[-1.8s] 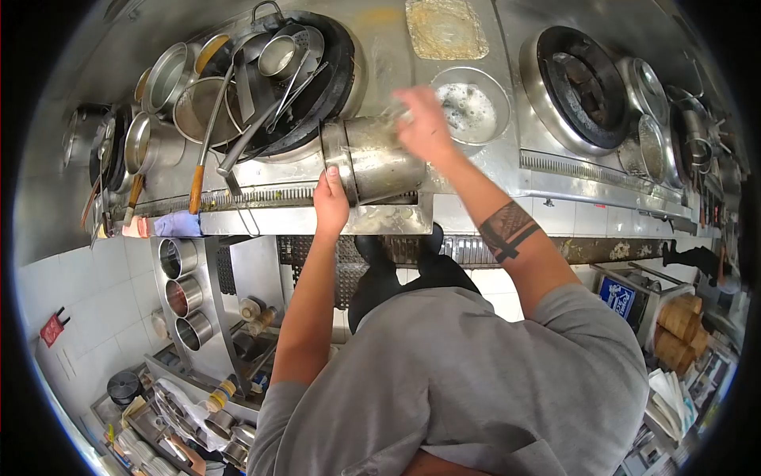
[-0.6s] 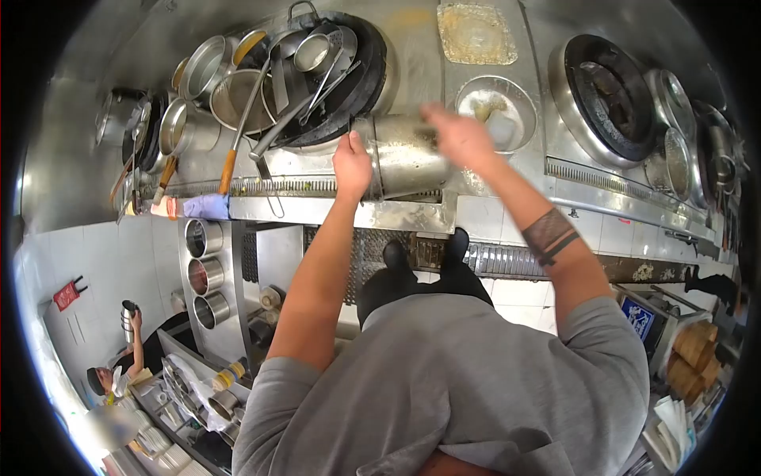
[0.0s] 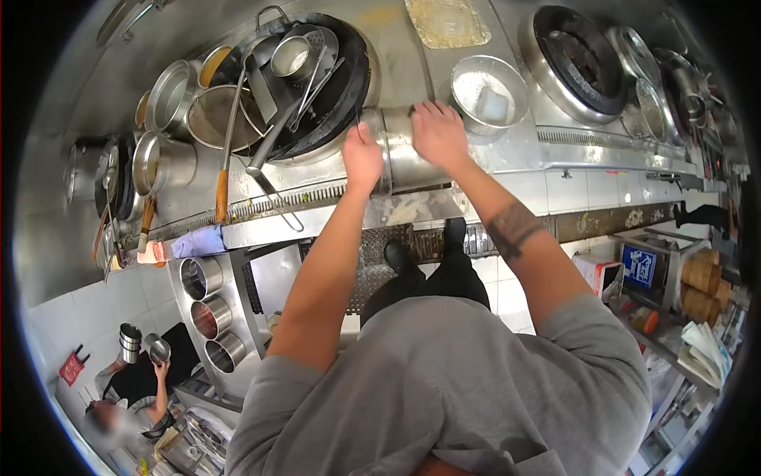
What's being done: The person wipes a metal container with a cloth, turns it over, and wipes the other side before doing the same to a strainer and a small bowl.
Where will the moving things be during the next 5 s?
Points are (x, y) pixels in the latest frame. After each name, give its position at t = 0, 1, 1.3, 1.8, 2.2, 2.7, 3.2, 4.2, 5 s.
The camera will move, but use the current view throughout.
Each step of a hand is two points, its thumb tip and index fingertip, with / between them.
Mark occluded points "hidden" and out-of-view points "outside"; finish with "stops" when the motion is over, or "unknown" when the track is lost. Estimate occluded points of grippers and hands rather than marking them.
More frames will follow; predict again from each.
tall steel pot: (402, 150) (401, 150) (399, 156) (396, 151) (390, 152) (394, 164) (407, 165) (408, 154) (392, 158)
dark scouring pad: (414, 112) (419, 136) (418, 132) (418, 126) (414, 125) hidden hidden hidden hidden
left hand: (362, 120)/(366, 132) (364, 116)/(367, 125) (363, 106)/(369, 117) (363, 104)/(362, 113) (359, 109)/(358, 112) (358, 107)/(360, 108) (363, 124)/(366, 135) (365, 106)/(366, 114) (366, 106)/(362, 112)
right hand: (410, 116)/(409, 100) (421, 144)/(421, 119) (395, 137)/(398, 117) (421, 135)/(422, 115) (412, 135)/(413, 112) (406, 120)/(420, 114) (394, 129)/(396, 120) (431, 128)/(428, 115) (403, 132)/(402, 114)

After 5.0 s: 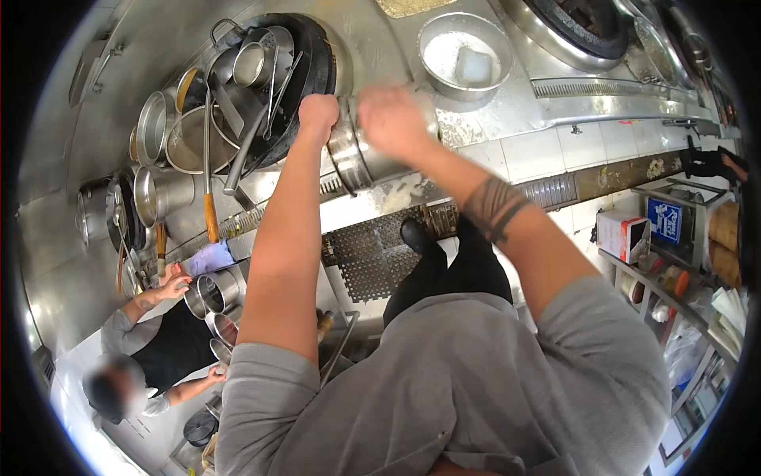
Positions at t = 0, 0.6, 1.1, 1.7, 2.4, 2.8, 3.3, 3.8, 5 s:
tall steel pot: (371, 145) (381, 139) (381, 146) (373, 137) (366, 138) (380, 137) (367, 144) (385, 143) (386, 135)
left hand: (329, 97)/(330, 104) (327, 123)/(333, 132) (324, 101)/(333, 112) (330, 103)/(334, 107) (331, 107)/(330, 108) (330, 101)/(335, 108) (328, 102)/(331, 110) (324, 99)/(331, 112) (327, 97)/(329, 105)
right hand: (369, 118)/(365, 99) (376, 94)/(375, 87) (354, 103)/(358, 91) (395, 108)/(391, 88) (399, 133)/(396, 96) (394, 129)/(390, 113) (378, 131)/(372, 96) (397, 103)/(399, 93) (382, 90)/(382, 79)

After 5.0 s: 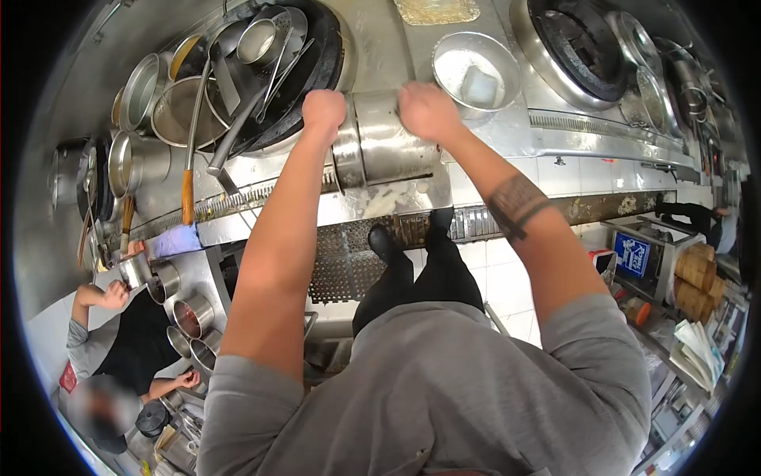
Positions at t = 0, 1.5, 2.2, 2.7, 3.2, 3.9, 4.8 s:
dark scouring pad: hidden (391, 104) (397, 106) (413, 133) hidden hidden (407, 102)
left hand: (333, 90)/(333, 98) (335, 99)/(335, 106) (337, 100)/(338, 102) (335, 103)/(331, 115) (328, 94)/(332, 108) (335, 95)/(335, 97) (339, 89)/(341, 98)
right hand: (394, 94)/(394, 83) (394, 106)/(395, 86) (405, 102)/(407, 89) (417, 137)/(401, 112) (391, 131)/(394, 111) (381, 130)/(380, 101) (402, 104)/(406, 79)

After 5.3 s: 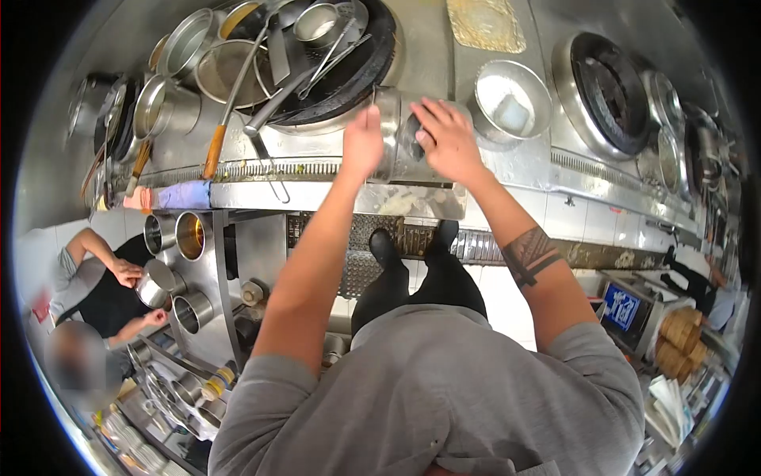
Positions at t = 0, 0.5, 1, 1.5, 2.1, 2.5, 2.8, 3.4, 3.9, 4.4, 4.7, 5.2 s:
tall steel pot: (411, 138) (410, 141) (419, 139) (429, 128) (426, 129) (414, 129) (416, 130) (405, 138) (418, 131) (409, 137) (412, 138) (415, 135)
dark scouring pad: (414, 136) (404, 122) (395, 109) (386, 97) (381, 107) (370, 114) (375, 105) (377, 109) (379, 113) (437, 109) (454, 121) (460, 145)
left hand: (373, 105)/(377, 115) (367, 135)/(374, 142) (371, 129)/(379, 148) (370, 120)/(379, 144) (370, 120)/(375, 133) (374, 126)/(375, 131) (375, 134)/(370, 137) (379, 164)/(375, 166) (381, 140)/(378, 141) (379, 104)/(382, 118) (380, 98)/(384, 113) (379, 96)/(382, 110)
right hand: (422, 131)/(412, 102) (428, 123)/(410, 103) (382, 93)/(380, 90) (386, 114)/(384, 95) (376, 120)/(376, 107) (366, 120)/(370, 103) (366, 104)/(374, 97) (370, 91)/(379, 93) (365, 129)/(369, 112) (432, 112)/(437, 98) (448, 135)/(454, 116) (454, 161)/(463, 137)

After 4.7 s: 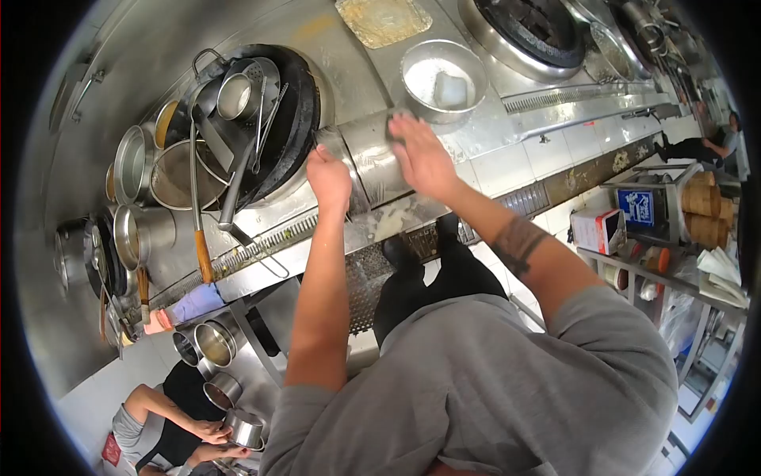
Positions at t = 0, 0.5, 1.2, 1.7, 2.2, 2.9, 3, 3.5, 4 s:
dark scouring pad: (397, 127) (410, 148) (407, 164) (402, 154) (388, 122) (414, 149) (412, 140) (394, 129) (375, 117)
left hand: (322, 141)/(332, 152) (320, 139)/(329, 149) (320, 136)/(330, 149) (323, 136)/(328, 151) (322, 132)/(332, 146) (318, 136)/(327, 153) (319, 136)/(329, 150) (337, 160)/(339, 169) (319, 131)/(326, 139)
right hand: (398, 143)/(394, 123) (415, 164)/(412, 138) (410, 181)/(410, 153) (410, 169)/(409, 150) (396, 132)/(397, 114) (404, 169)/(405, 148) (406, 156)/(406, 133) (392, 148)/(391, 126) (381, 129)/(379, 116)

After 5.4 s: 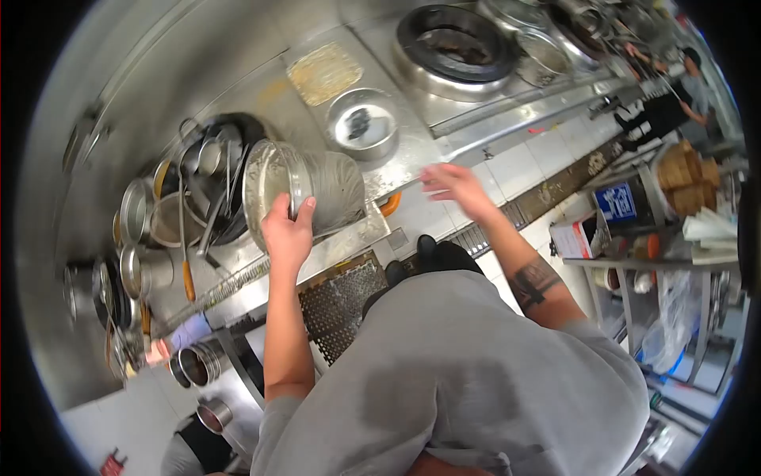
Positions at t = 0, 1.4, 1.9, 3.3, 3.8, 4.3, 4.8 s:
dark scouring pad: (358, 125) (358, 125) (358, 125) (357, 129) (362, 121) (360, 119) (358, 109)
round mesh strainer: (176, 220) (176, 220) (176, 220) (176, 220) (176, 220) (145, 184) (222, 134)
wooden-handled wok ladle: (182, 233) (182, 233) (182, 233) (177, 225) (179, 217) (199, 212) (199, 212)
left hand: (310, 199)/(296, 209) (402, 194)/(397, 193) (386, 182)/(381, 184) (177, 291)/(188, 278) (192, 270)/(201, 255) (175, 258)/(171, 258) (212, 246)/(222, 242)
right hand: (432, 167)/(424, 167) (567, 51)/(570, 54) (529, 103)/(526, 104) (363, 131)/(366, 116) (371, 118)/(366, 109) (367, 126)/(369, 106) (364, 116)/(373, 95)

